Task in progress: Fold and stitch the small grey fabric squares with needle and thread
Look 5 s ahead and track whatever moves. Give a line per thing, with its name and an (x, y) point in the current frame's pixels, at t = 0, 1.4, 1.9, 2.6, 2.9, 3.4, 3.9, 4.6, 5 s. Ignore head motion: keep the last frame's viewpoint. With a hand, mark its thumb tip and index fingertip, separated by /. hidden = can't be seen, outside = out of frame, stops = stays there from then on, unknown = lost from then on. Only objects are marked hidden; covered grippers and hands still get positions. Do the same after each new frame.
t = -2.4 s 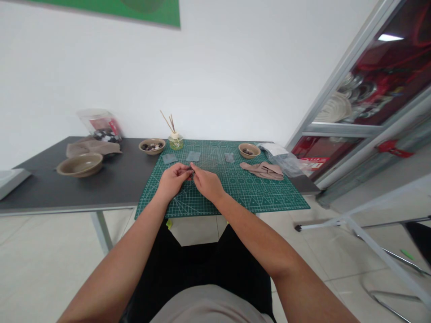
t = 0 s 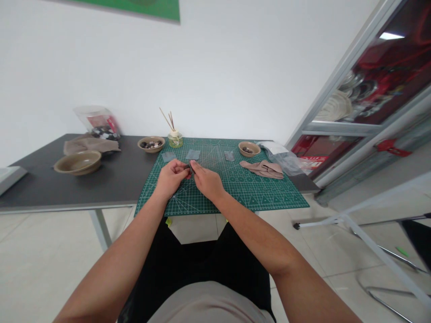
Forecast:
small grey fabric square: (191, 169) (188, 168) (188, 169) (196, 167) (202, 165) (199, 169) stops
right hand: (196, 174)/(188, 162) (194, 176)/(186, 164) (194, 175)/(187, 164) (198, 171)/(193, 162) (202, 166)/(201, 163) (195, 171)/(195, 168) (194, 171)/(193, 169) stops

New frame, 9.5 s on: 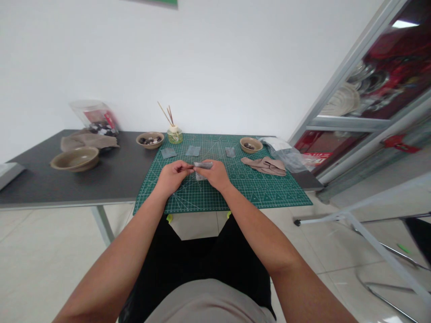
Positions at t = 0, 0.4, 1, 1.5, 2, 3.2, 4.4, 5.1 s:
small grey fabric square: (201, 169) (202, 168) (203, 169) (200, 174) (193, 172) (195, 170) stops
left hand: (192, 170)/(192, 169) (192, 170)/(192, 169) (194, 170)/(193, 169) (185, 162)/(184, 161) (190, 166)/(188, 165) (193, 172)/(195, 165) stops
right hand: (194, 168)/(197, 169) (194, 168)/(197, 170) (195, 167)/(198, 169) (204, 160)/(206, 156) (196, 168)/(196, 164) (197, 172)/(198, 171) (198, 171)/(200, 174) (198, 173)/(202, 173)

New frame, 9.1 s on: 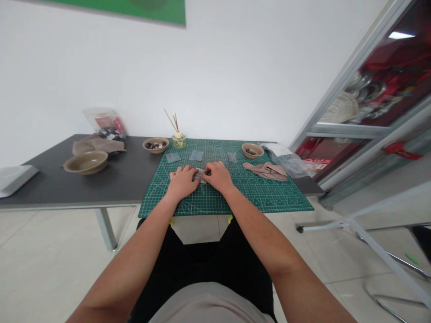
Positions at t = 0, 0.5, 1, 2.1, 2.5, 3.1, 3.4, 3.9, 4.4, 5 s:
small grey fabric square: (201, 175) (201, 175) (201, 174) (200, 175) (200, 175) (201, 175) (202, 174) (204, 170) (207, 164) (210, 164)
left hand: (199, 178)/(199, 172) (199, 178)/(199, 172) (198, 179)/(199, 172) (198, 178)/(199, 173) (199, 178)/(200, 172) (199, 179)/(200, 173) (196, 175)/(196, 175) (191, 168)/(188, 172) stops
right hand: (204, 174)/(207, 174) (203, 175)/(206, 176) (204, 175)/(206, 175) (200, 178)/(202, 178) (204, 173)/(206, 174) (199, 176)/(201, 174) (199, 176)/(204, 167) (205, 168)/(209, 167) (207, 167)/(208, 165) (208, 165)/(208, 165)

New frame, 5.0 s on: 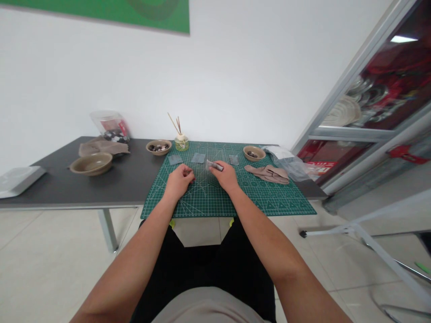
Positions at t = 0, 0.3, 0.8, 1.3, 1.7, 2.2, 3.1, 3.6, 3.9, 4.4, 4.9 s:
small grey fabric square: (212, 166) (213, 168) (201, 172) (202, 174) stops
right hand: (209, 168)/(209, 167) (209, 167)/(205, 164) (203, 175)/(195, 170) (200, 177)/(196, 173) (201, 176)/(196, 174) (201, 178)/(198, 175) (200, 179)/(199, 178) stops

